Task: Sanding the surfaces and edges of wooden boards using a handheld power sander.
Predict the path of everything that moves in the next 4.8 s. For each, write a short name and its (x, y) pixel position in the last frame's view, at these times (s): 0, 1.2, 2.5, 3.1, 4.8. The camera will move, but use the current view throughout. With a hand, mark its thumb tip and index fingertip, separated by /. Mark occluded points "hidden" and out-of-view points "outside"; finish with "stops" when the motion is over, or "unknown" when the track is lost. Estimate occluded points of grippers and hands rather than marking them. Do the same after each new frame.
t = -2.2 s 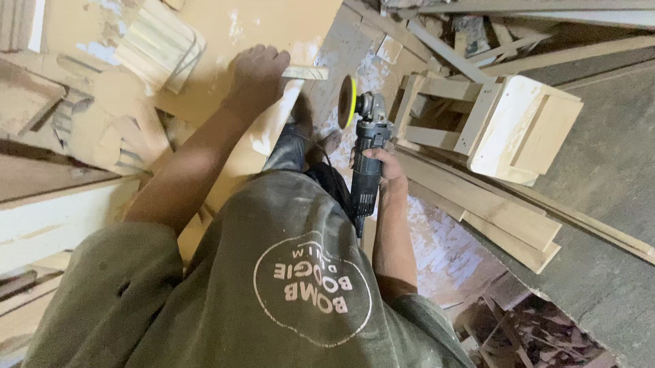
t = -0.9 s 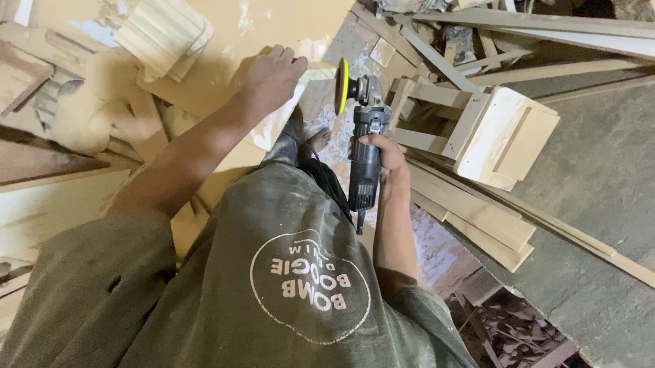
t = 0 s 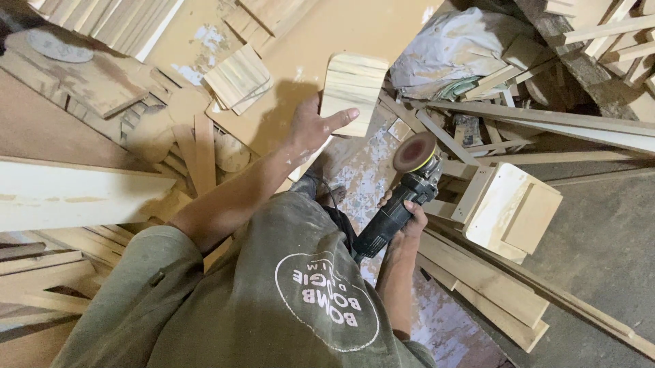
handheld power sander with yellow disc: (402, 201) (400, 193) (419, 147) (420, 120) (545, 69)
small rounded wooden board: (352, 94) (248, 71) hidden hidden hidden
stack of small rounded wooden boards: (238, 80) (238, 80) (197, 183) (191, 224) (186, 227)
left hand: (354, 109)/(343, 100) (253, 66)/(214, 38) (202, 179)/(187, 183) (195, 227)/(193, 239) unknown
right hand: (405, 207)/(397, 184) (404, 197)/(393, 184) (424, 151)/(410, 142) (433, 122)/(415, 116) (546, 76)/(525, 69)

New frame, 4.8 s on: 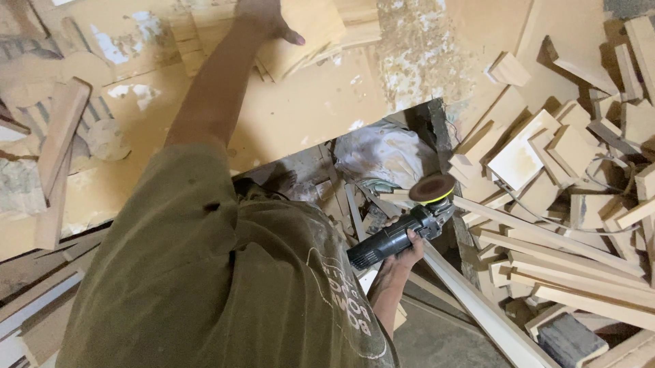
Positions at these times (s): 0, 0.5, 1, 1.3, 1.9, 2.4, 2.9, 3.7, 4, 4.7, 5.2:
handheld power sander with yellow disc: (411, 227) (379, 217) (350, 213) (348, 213) (299, 166) (249, 161) (260, 163) (331, 142) (341, 180) (348, 203) (296, 163)
rectangular wooden board: hidden (240, 120) (227, 133) (249, 123) (243, 131) (247, 128) (249, 126) (240, 131) (221, 132) (230, 126) (233, 131)
rectangular wooden board: hidden (238, 109) (219, 123) (245, 115) (238, 123) (241, 121) (243, 119) (236, 123) (215, 122) (224, 116) (227, 121)
right hand: (408, 233)/(401, 217) (380, 224)/(374, 209) (346, 220)/(343, 200) (344, 223)/(343, 203) (288, 199)/(309, 177) (261, 197)/(275, 164) (269, 198)/(286, 165) (315, 169)/(339, 147) (326, 193)/(335, 187) (334, 214)/(340, 208) (286, 195)/(309, 174)

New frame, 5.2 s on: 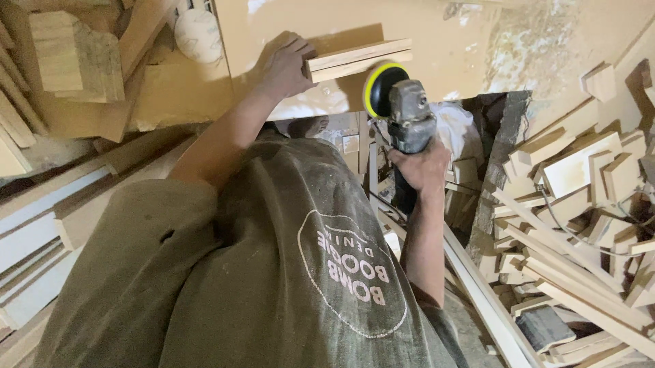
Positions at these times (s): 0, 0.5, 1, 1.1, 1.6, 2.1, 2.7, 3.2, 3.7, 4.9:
handheld power sander with yellow disc: (409, 121) (356, 101) (359, 102) (375, 99) (456, 118) (427, 171) (427, 177) (445, 166) (428, 106) (390, 117)
rectangular wooden board: (359, 66) (367, 63) (365, 62) (359, 66) (352, 65) (371, 57) (377, 54) (375, 61) (374, 68) (384, 64)
rectangular wooden board: (358, 54) (365, 50) (362, 49) (359, 52) (353, 53) (373, 46) (377, 43) (375, 49) (372, 53) (382, 52)
left hand: (315, 79)/(316, 57) (315, 70)/(316, 64) (307, 71)/(308, 63) (307, 76)/(310, 63) (314, 82)/(310, 54) (373, 82)/(367, 37) (359, 70)/(352, 42) (354, 78)/(350, 45) (355, 87)/(353, 43) (345, 83)/(355, 48)
right hand: (391, 150)/(415, 134) (363, 136)/(383, 110) (368, 139)/(387, 115) (379, 137)/(399, 110) (433, 136)/(453, 124) (415, 177)/(421, 173) (413, 179)/(420, 176) (425, 180)/(437, 173) (412, 148)/(438, 120) (392, 150)/(418, 116)

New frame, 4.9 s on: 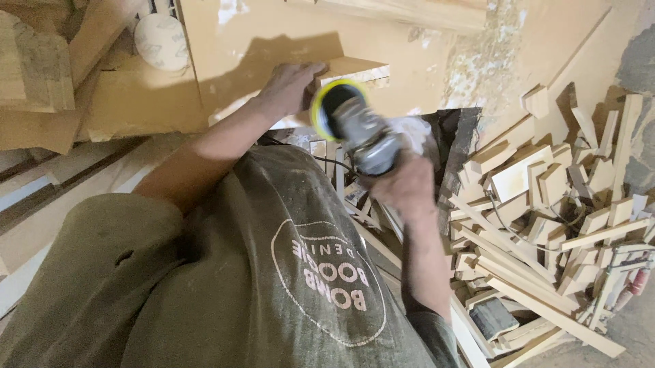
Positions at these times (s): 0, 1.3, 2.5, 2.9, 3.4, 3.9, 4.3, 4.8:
handheld power sander with yellow disc: (363, 135) (417, 116) (408, 191) (406, 203) (406, 218) (391, 216) (350, 189) (326, 157)
rectangular wooden board: (355, 79) (350, 83) (339, 44) (350, 42) (402, 60) (387, 73) (319, 94) (309, 96)
rectangular wooden board: (353, 68) (349, 71) (333, 27) (347, 28) (424, 20) (370, 1) hidden hidden
left hand: (317, 95)/(327, 63) (324, 100)/(325, 59) (331, 45)/(318, 24) (349, 25)/(342, 10) (420, 46)/(422, 31) (361, 106)/(402, 59) (280, 121)/(307, 60) (256, 103)/(298, 55)
right hand: (366, 166)/(389, 135) (401, 154)/(424, 123) (394, 198)/(405, 191) (392, 207)/(401, 204) (393, 219)/(397, 217) (381, 216)/(386, 215) (334, 197)/(341, 196) (304, 178)/(330, 175)

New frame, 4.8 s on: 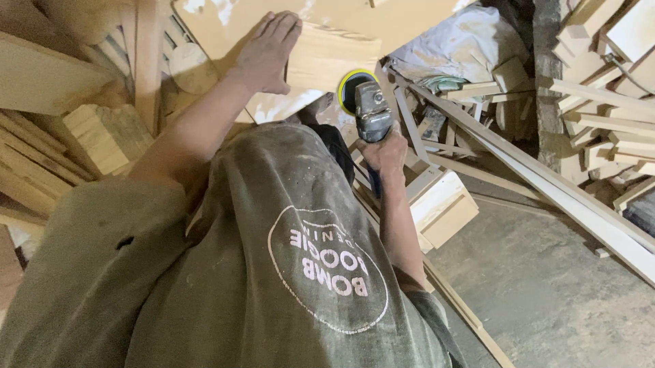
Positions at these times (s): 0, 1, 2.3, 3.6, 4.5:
handheld power sander with yellow disc: (370, 112) (389, 82) (357, 114) (385, 163) (365, 67)
rectangular wooden board: (330, 59) (327, 60) (330, 61) (316, 48) (312, 61)
left hand: (285, 93)/(300, 25) (284, 92)/(296, 25) (288, 91)/(300, 26) (296, 81)/(339, 39) (285, 100)/(289, 30)
right hand: (357, 142)/(382, 128) (371, 108)/(395, 95) (343, 144)/(367, 140) (369, 168)/(377, 167) (355, 101)/(381, 66)

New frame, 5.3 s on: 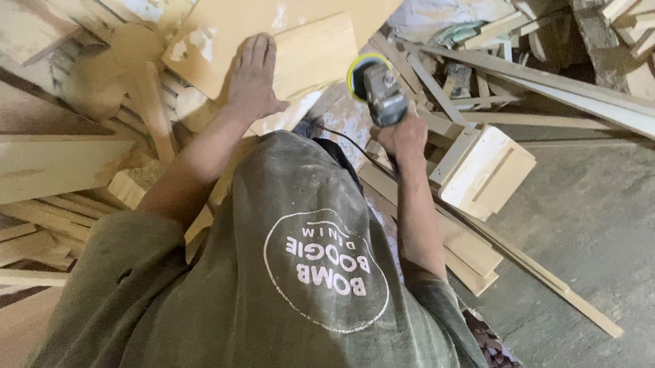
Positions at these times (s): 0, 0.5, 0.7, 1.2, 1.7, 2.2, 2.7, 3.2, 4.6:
handheld power sander with yellow disc: (383, 99) (412, 110) (417, 129) (390, 116) (345, 83) (338, 67) (365, 52) (352, 83) (410, 136)
rectangular wooden board: (312, 56) (318, 57) (302, 27) (314, 53) (314, 52) (310, 49) (307, 51) (311, 53) (320, 53)
left hand: (290, 110)/(273, 44) (290, 106)/(278, 50) (268, 58)/(266, 35) (291, 67)/(277, 14) (281, 98)/(273, 23) (281, 97)/(273, 21) (279, 96)/(270, 22) (279, 98)/(270, 22) (297, 91)/(332, 45)
right hand: (383, 131)/(394, 119) (392, 128)/(410, 120) (400, 142)/(410, 138) (376, 142)/(395, 127) (352, 111)/(365, 85) (346, 102)/(363, 76) (362, 91)/(382, 68) (356, 118)/(368, 97) (394, 149)/(405, 144)

